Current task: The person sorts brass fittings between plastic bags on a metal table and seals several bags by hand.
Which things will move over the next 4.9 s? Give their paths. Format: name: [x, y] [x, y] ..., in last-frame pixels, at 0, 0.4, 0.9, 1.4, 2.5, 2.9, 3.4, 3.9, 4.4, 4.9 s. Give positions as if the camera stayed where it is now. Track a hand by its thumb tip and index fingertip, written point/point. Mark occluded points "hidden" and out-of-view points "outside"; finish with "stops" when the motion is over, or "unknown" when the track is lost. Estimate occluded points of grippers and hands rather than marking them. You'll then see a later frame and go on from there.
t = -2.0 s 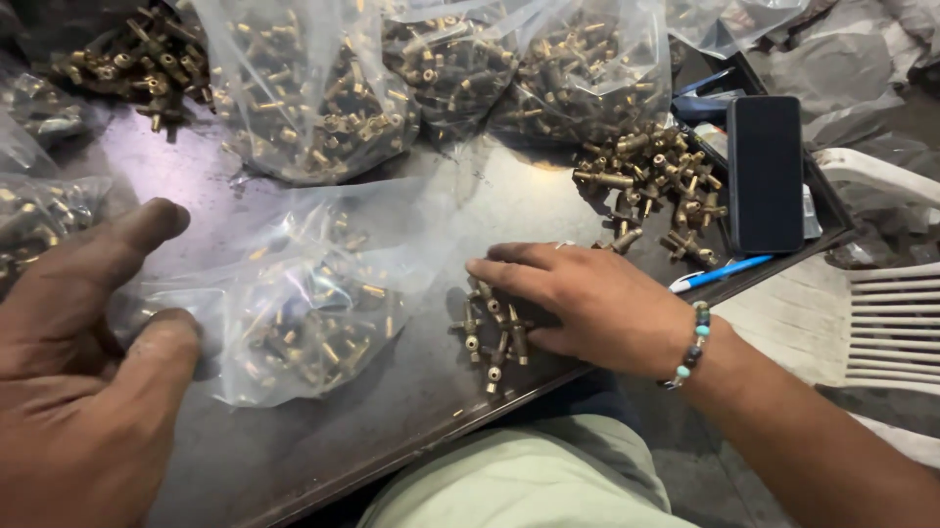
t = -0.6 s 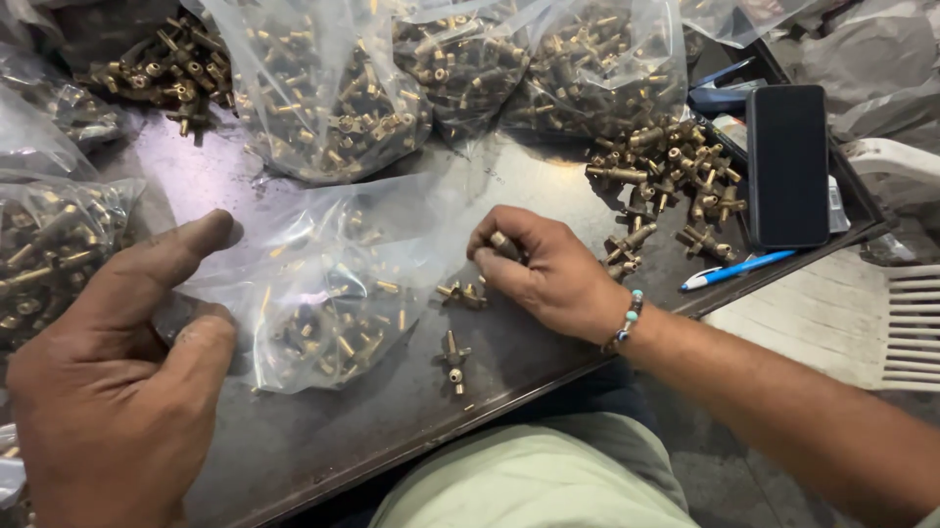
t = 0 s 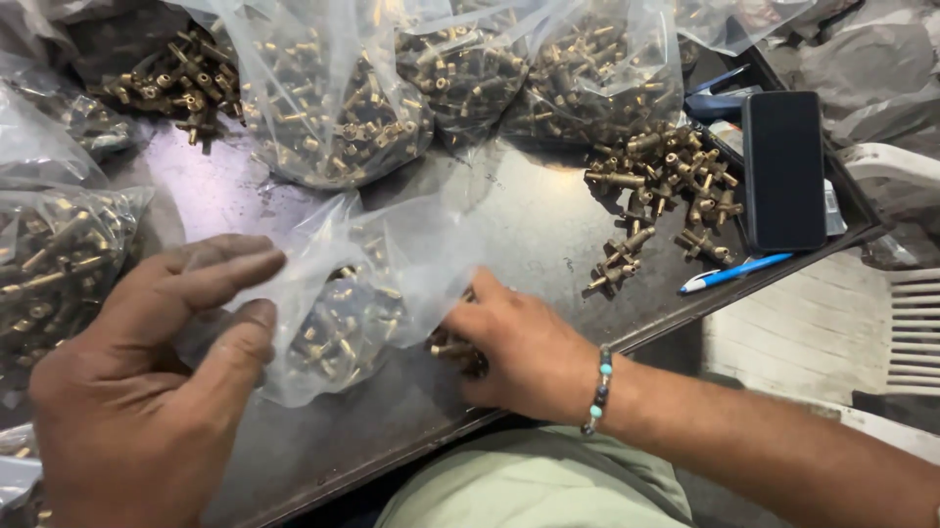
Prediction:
clear plastic bag of brass fittings: [345, 301] [352, 295] [355, 295] [366, 308] [330, 310] [334, 308] [348, 307] [351, 308] [344, 302] [344, 303]
handful of brass fittings: [457, 345] [483, 315] [495, 330] [526, 341] hidden hidden hidden hidden hidden hidden
handful of brass fittings: hidden hidden hidden hidden [611, 235] [612, 248] [530, 299] stops
left hand: [260, 314]/[256, 258] [288, 315]/[277, 268] [289, 315]/[278, 265] [363, 368]/[299, 240] [255, 329]/[201, 239] [248, 326]/[198, 229] [252, 319]/[212, 227] [249, 319]/[213, 225] [252, 313]/[215, 220] [254, 314]/[225, 223]
right hand: [467, 384]/[423, 320] [476, 334]/[459, 303] [478, 338]/[471, 314] [501, 355]/[489, 324] outside/[407, 413] [652, 243]/[622, 155] [620, 274]/[597, 211] [564, 262]/[572, 233] [533, 195]/[543, 164] [617, 228]/[588, 245]

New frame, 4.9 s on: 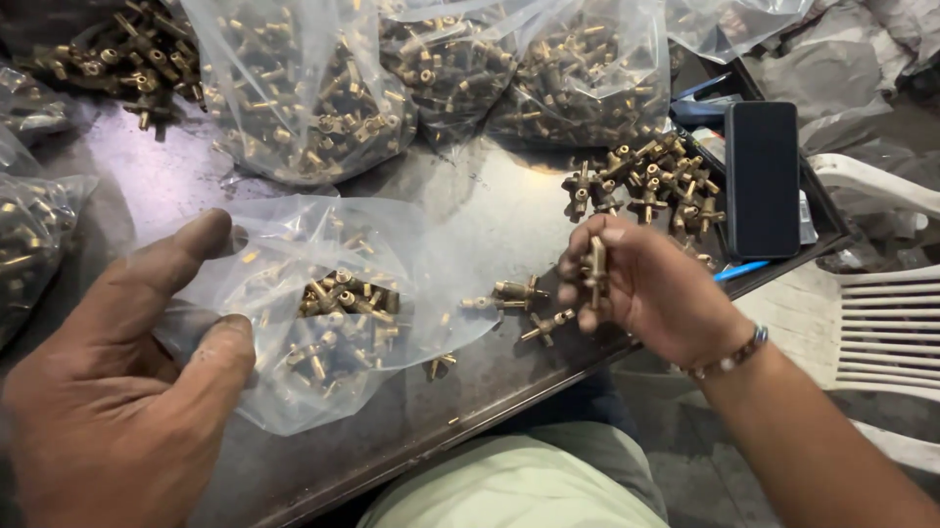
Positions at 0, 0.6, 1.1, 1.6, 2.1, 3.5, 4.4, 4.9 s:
clear plastic bag of brass fittings: [338, 308] [345, 309] [338, 311] [343, 314] [343, 316] [217, 330] [276, 303] [279, 309]
handful of brass fittings: [521, 305] [519, 295] [466, 339] [533, 284] [520, 344] hidden hidden hidden
left hand: [242, 320]/[211, 223] [250, 325]/[229, 232] [249, 333]/[234, 236] [250, 336]/[234, 245] [260, 342]/[240, 249] [41, 346]/[63, 248] [139, 319]/[139, 241] [137, 319]/[143, 248]
right hand: [611, 232]/[581, 249] [552, 263]/[541, 233] [446, 356]/[440, 306] [514, 296]/[508, 265] [520, 363]/[518, 325] [383, 289]/[369, 227] [589, 225]/[604, 176] [578, 264]/[575, 221]

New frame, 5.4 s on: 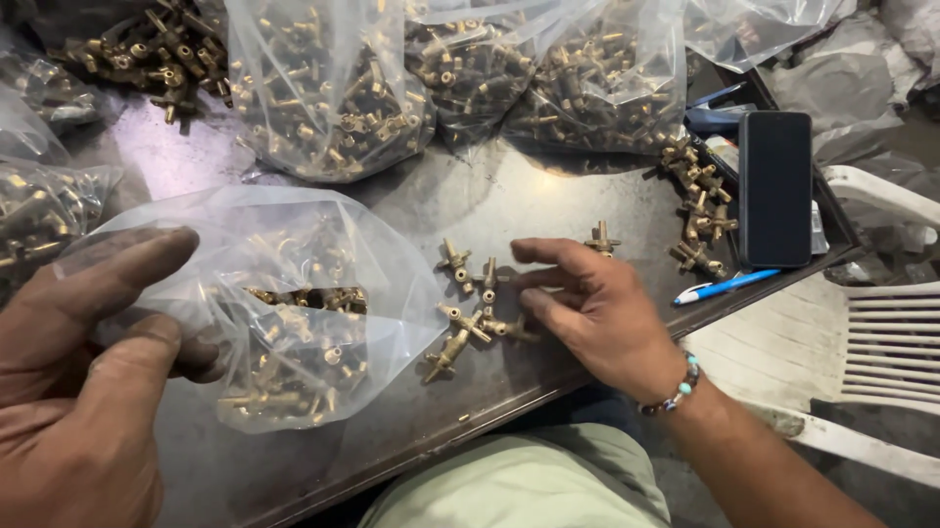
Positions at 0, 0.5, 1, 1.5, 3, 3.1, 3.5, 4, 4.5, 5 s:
clear plastic bag of brass fittings: [294, 311] [301, 314] [300, 316] [252, 372] hidden [263, 319] [284, 325] [284, 325] [293, 326] [299, 323]
handful of brass fittings: [473, 308] [454, 302] [536, 256] [279, 257] hidden hidden hidden hidden hidden hidden
handful of brass fittings: [698, 191] [698, 191] [698, 191] [698, 191] [682, 180] [681, 175] [626, 228] [523, 274] [517, 282] [535, 255]
left hand: [155, 327]/[169, 251] [176, 323]/[186, 247] [167, 332]/[180, 257] [145, 357]/[161, 255] unknown
right hand: [529, 302]/[517, 255] [435, 365]/[426, 287] [511, 199]/[499, 217] [215, 280]/[184, 232] [699, 211]/[700, 158] [695, 210]/[689, 146] [654, 237]/[638, 191] [621, 306]/[616, 255] [569, 345]/[534, 320] [538, 274]/[541, 239]

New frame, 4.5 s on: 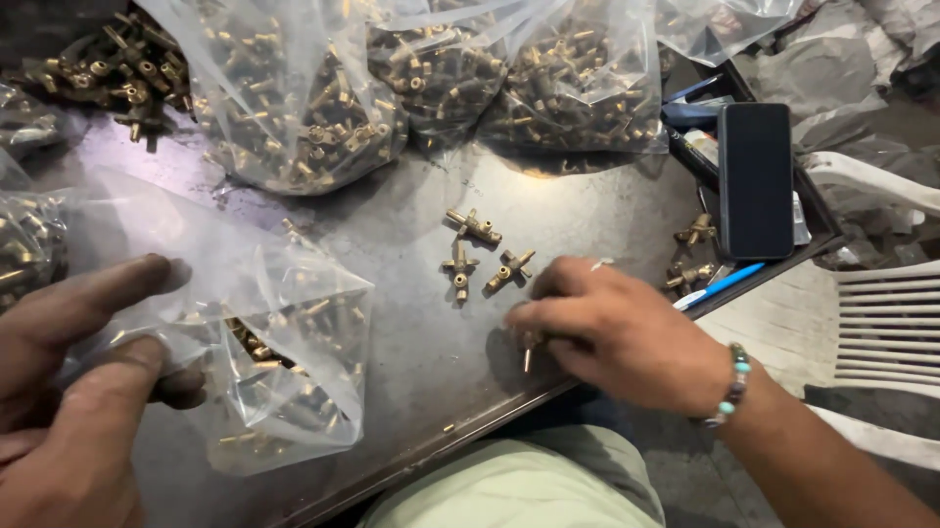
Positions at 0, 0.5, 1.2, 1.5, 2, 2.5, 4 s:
clear plastic bag of brass fittings: [264, 345] [271, 341] [270, 349] [270, 348] [278, 351] [268, 336] [143, 400]
handful of brass fittings: [499, 286] [516, 257] [570, 281] [573, 264] [486, 259] [494, 233] hidden
left hand: [141, 349]/[148, 275] [154, 352]/[165, 274] [166, 352]/[171, 285] [173, 354]/[179, 285] [179, 353]/[180, 286] [170, 365]/[172, 284] [56, 442]/[48, 327]
right hand: [553, 348]/[516, 324] [519, 278]/[520, 242] [594, 245]/[522, 202] [615, 195]/[532, 204] [455, 308]/[484, 197] [473, 248]/[479, 232] [186, 441]/[110, 335]

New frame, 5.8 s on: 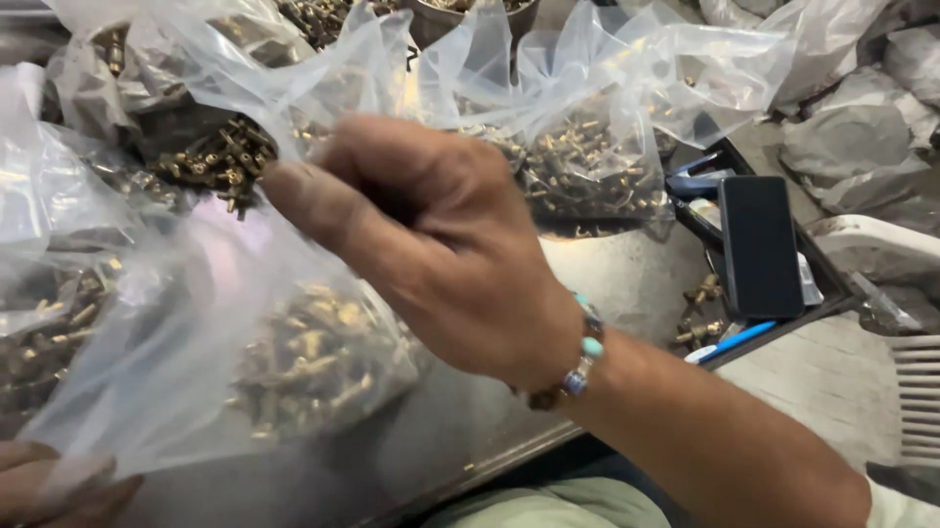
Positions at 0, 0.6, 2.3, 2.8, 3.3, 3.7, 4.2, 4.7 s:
clear plastic bag of brass fittings: [286, 352] [301, 397] [397, 388] [415, 396] [431, 366] [430, 386] [424, 377] [424, 376]
right hand: [294, 202]/[328, 252] [365, 434]/[353, 372] [546, 363]/[509, 326] [576, 356]/[560, 364] [607, 367]/[589, 359] [619, 301]/[600, 294] [591, 293]/[596, 278] [543, 342]/[522, 296]

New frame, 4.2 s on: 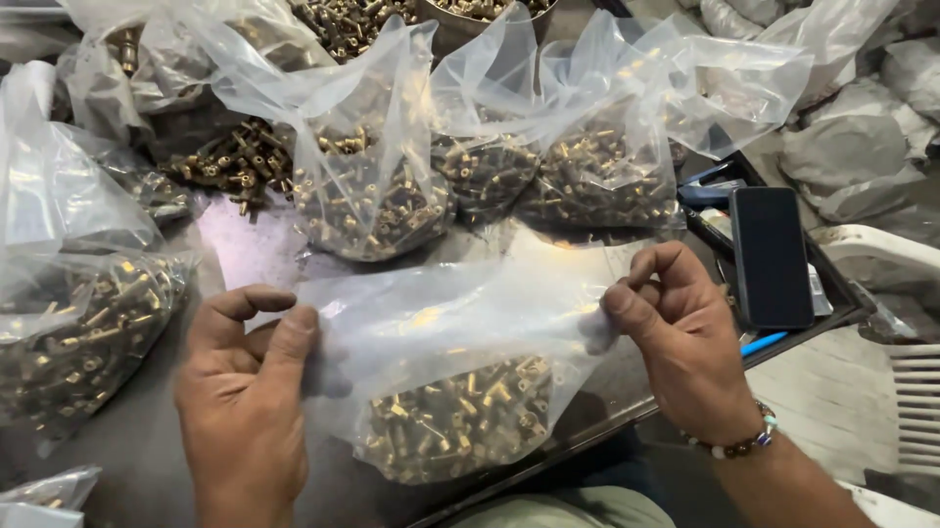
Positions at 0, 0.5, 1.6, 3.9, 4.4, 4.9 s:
clear plastic bag of brass fittings: [455, 378] [454, 376] [477, 391] hidden hidden [527, 382]
blue stapler: [708, 188] [708, 188] [708, 188] [708, 188] [729, 186] [770, 182]
left hand: [303, 316]/[285, 301] [351, 402]/[344, 326] [360, 434]/[349, 402] [693, 235]/[702, 233] [757, 157]/[756, 151] [821, 208]/[760, 165]
right hand: [625, 297]/[630, 282] [573, 345]/[552, 297] [621, 386]/[626, 357] unknown

